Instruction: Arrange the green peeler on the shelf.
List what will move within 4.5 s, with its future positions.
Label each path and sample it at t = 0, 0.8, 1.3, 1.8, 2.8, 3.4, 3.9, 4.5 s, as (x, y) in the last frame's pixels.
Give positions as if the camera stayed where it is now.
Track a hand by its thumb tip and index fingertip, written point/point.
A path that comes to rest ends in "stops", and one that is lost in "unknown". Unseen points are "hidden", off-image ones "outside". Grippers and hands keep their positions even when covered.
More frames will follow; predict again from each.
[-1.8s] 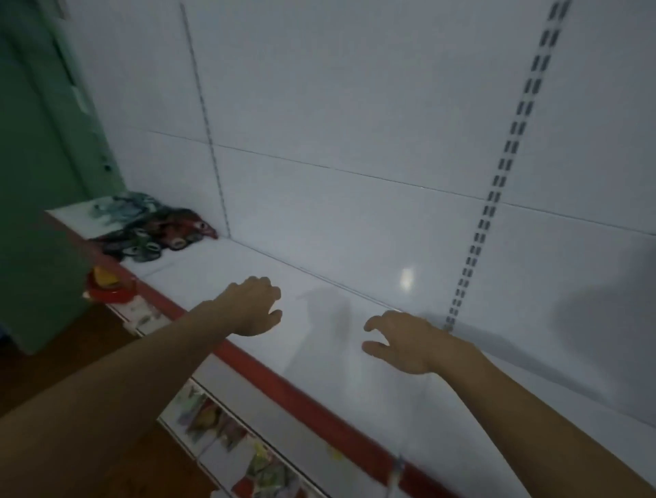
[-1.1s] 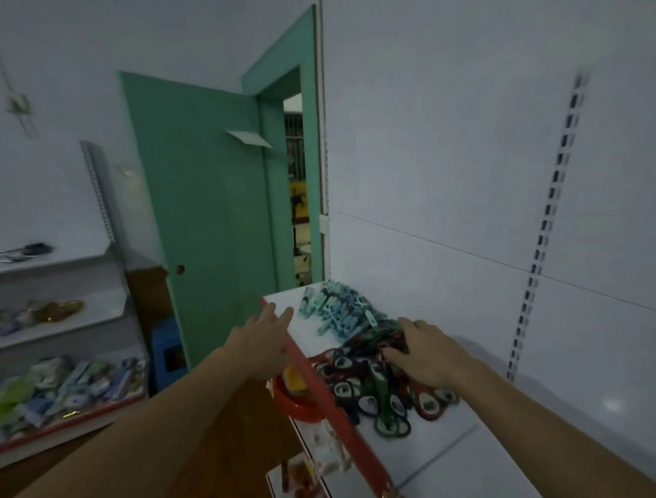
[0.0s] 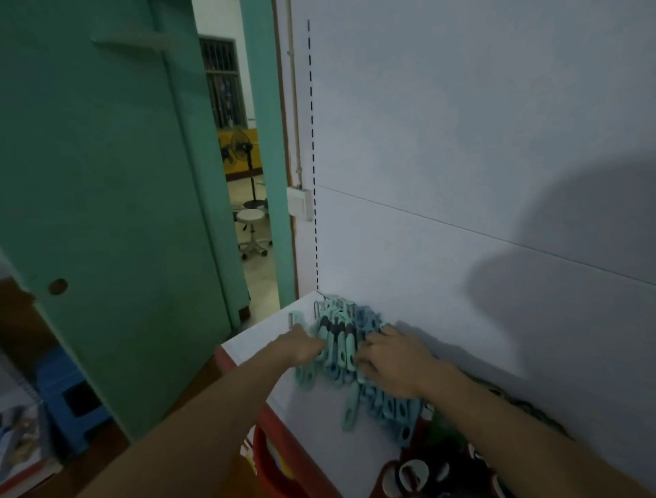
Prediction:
bunch of green peelers: (322, 337) (306, 309) (328, 330) (326, 322) (354, 330) (334, 311) (350, 317) (367, 285)
bunch of green peelers: (346, 344) (329, 328) (350, 330) (348, 334) (366, 341) (396, 316) (403, 332) (450, 311)
left hand: (327, 338)/(294, 323) (311, 329)/(314, 328) (331, 351)/(329, 335) (323, 340)/(321, 326) (343, 347)/(335, 314) (339, 328)/(336, 319) (357, 318)/(359, 316) (381, 289)/(381, 286)
right hand: (360, 359)/(368, 364) (333, 332)/(347, 337) (363, 324)/(369, 327) (354, 347)/(362, 345) (348, 364)/(381, 353) (381, 340)/(392, 345) (418, 358)/(421, 342) (456, 346)/(458, 338)

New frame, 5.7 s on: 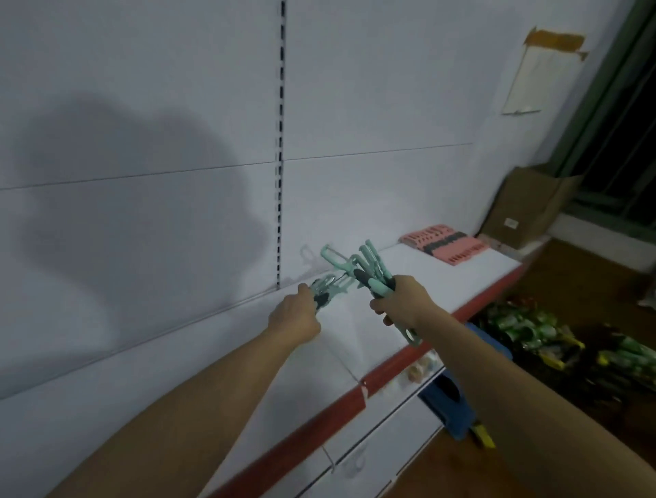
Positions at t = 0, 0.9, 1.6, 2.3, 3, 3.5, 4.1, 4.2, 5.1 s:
bunch of green peelers: (326, 291) (289, 315) stops
bunch of green peelers: (373, 279) (433, 235) (398, 225) (396, 226) (396, 230) (396, 229) (401, 228) (407, 226) (396, 226)
green peeler: hidden hidden (430, 217) (422, 246) (423, 250) (423, 250) (430, 239) hidden hidden
green peeler: hidden hidden hidden hidden hidden hidden hidden (421, 224) (425, 242)
left hand: (311, 321)/(303, 297) (432, 217)/(439, 225) (407, 234)/(408, 233) (408, 235)/(411, 226) (406, 240)/(412, 231) (406, 240)/(413, 231) (417, 235)/(411, 231) (425, 233)/(421, 226) (403, 233)/(403, 232)
right hand: (376, 303)/(379, 300) (437, 231)/(424, 232) (439, 227)/(431, 224) (431, 252)/(428, 249) (429, 253)/(428, 250) (428, 254)/(427, 250) (427, 237)/(427, 236) (424, 226)/(417, 226) (431, 249)/(429, 244)

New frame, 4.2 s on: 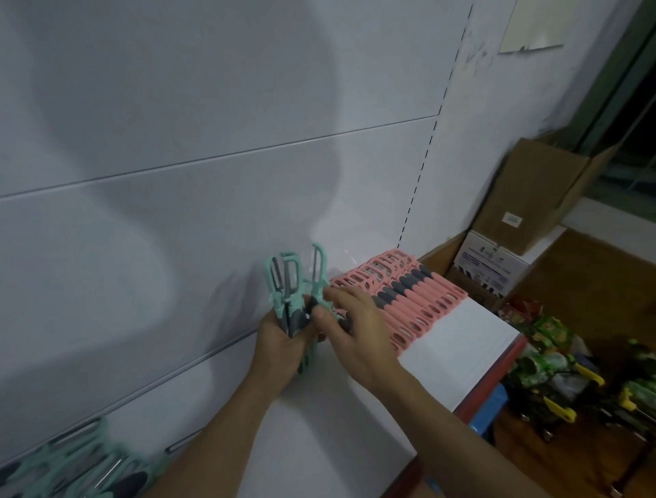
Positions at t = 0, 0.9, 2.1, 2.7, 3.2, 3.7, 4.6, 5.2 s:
bunch of green peelers: (288, 301) (277, 294) (269, 285) (279, 303) (255, 308) (252, 307) (268, 337) hidden
green peeler: (318, 295) (337, 318) (332, 329) hidden hidden hidden hidden hidden
green peeler: hidden hidden hidden (313, 306) (328, 317) (321, 331) hidden hidden
green peeler: hidden hidden hidden hidden hidden hidden (290, 320) (323, 303)
left hand: (324, 315)/(320, 297) (290, 307)/(291, 305) (289, 304)/(281, 292) (297, 317)/(303, 311) (270, 319)/(281, 319) (268, 318)/(280, 324) (292, 347)/(293, 360) (252, 329)/(258, 323)
right hand: (317, 305)/(314, 295) (348, 330)/(344, 322) (340, 341)/(339, 332) (313, 300)/(300, 301) (339, 332)/(341, 320) (329, 346)/(323, 336) (299, 319)/(291, 325) (338, 316)/(326, 318)

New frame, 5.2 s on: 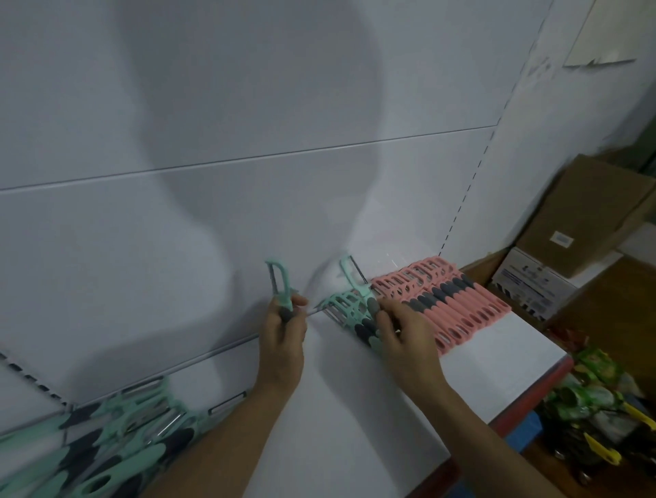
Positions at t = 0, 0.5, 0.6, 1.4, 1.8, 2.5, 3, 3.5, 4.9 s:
green peeler: (367, 298) (345, 323) (348, 326) (344, 336) (346, 337) (354, 335) hidden hidden hidden
green peeler: (283, 300) (282, 297) (283, 296) (286, 295) (288, 296) (313, 306) (365, 298) (341, 334) (340, 339)
left hand: (300, 314)/(306, 309) (296, 318)/(302, 314) (297, 317)/(302, 314) (300, 314)/(306, 313) (302, 316)/(310, 313) (312, 315)/(328, 326) (297, 342)/(300, 331) (292, 352)/(297, 336) (298, 350)/(298, 318)
right hand: (381, 312)/(369, 312) (360, 340)/(351, 328) (362, 343)/(355, 332) (350, 346)/(355, 340) (352, 345)/(351, 338) (354, 323)/(353, 314) (369, 309)/(358, 305) (346, 340)/(346, 329) (345, 346)/(342, 336)

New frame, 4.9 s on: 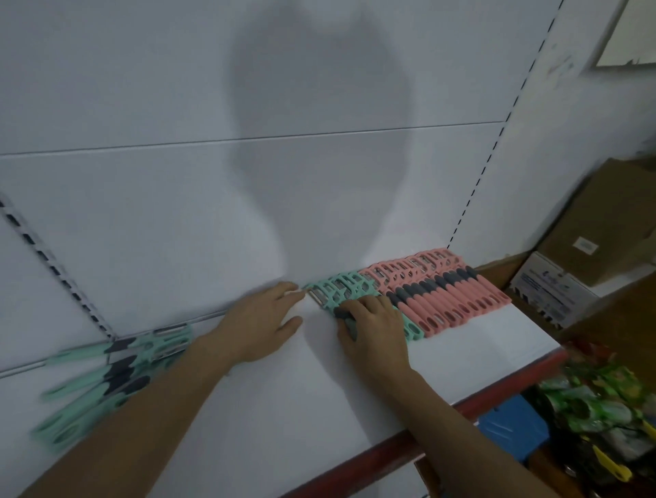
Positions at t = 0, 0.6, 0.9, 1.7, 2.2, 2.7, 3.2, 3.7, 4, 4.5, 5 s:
bunch of green peelers: (118, 378) (129, 390) (129, 384) (225, 308) (243, 288) (259, 271) (268, 277) (253, 272) (254, 270) stops
green peeler: hidden hidden hidden (286, 289) (323, 293) (328, 312) (323, 316) hidden hidden hidden hidden
green peeler: hidden hidden hidden hidden hidden hidden hidden (333, 282) (337, 295) (317, 316) (315, 319)
left hand: (299, 316)/(303, 289) (172, 412)/(125, 342) (158, 411)/(137, 345) (246, 336)/(250, 302) (269, 308)/(272, 305) (285, 294)/(283, 284) (290, 300)/(285, 288) (282, 288)/(282, 288) (280, 284)/(278, 282) (274, 280)/(270, 283) (278, 283)/(281, 273)
right hand: (342, 316)/(340, 308) (222, 377)/(217, 357) (228, 372)/(211, 352) (264, 296)/(273, 306) (321, 308)/(330, 306) (336, 325)/(334, 315) (331, 330)/(330, 316) (324, 285)/(315, 291) (334, 310)/(336, 288) (326, 328)/(320, 319) (319, 328)/(320, 324)

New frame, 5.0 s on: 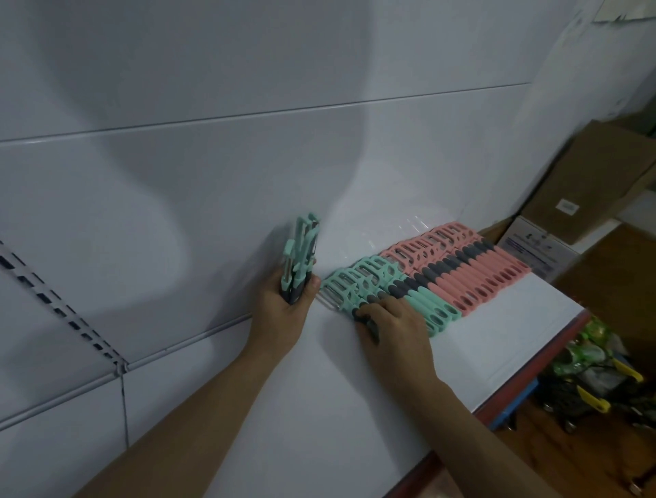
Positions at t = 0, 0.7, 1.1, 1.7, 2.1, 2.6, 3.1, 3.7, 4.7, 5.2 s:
bunch of green peelers: (299, 264) (264, 275) (261, 285) (274, 281) (294, 282) (284, 279) (282, 279) (268, 294) (266, 282) (268, 283)
green peeler: hidden (358, 269) (352, 292) (337, 304) (341, 315) (341, 319) (340, 315) hidden hidden hidden
green peeler: hidden hidden hidden hidden hidden hidden hidden (299, 293) (335, 314) (332, 321)
left hand: (315, 278)/(313, 265) (290, 284)/(294, 272) (284, 292)/(283, 288) (287, 306)/(295, 297) (297, 311)/(303, 304) (292, 308)/(297, 301) (292, 308)/(297, 298) (295, 332)/(312, 331) (284, 311)/(288, 299) (283, 309)/(287, 298)
right hand: (359, 319)/(359, 315) (357, 263)/(344, 258) (353, 309)/(359, 291) (354, 319)/(352, 296) (356, 329)/(352, 319) (357, 341)/(355, 329) (356, 332)/(353, 325) (299, 294)/(291, 314) (348, 327)/(341, 318) (343, 332)/(337, 322)

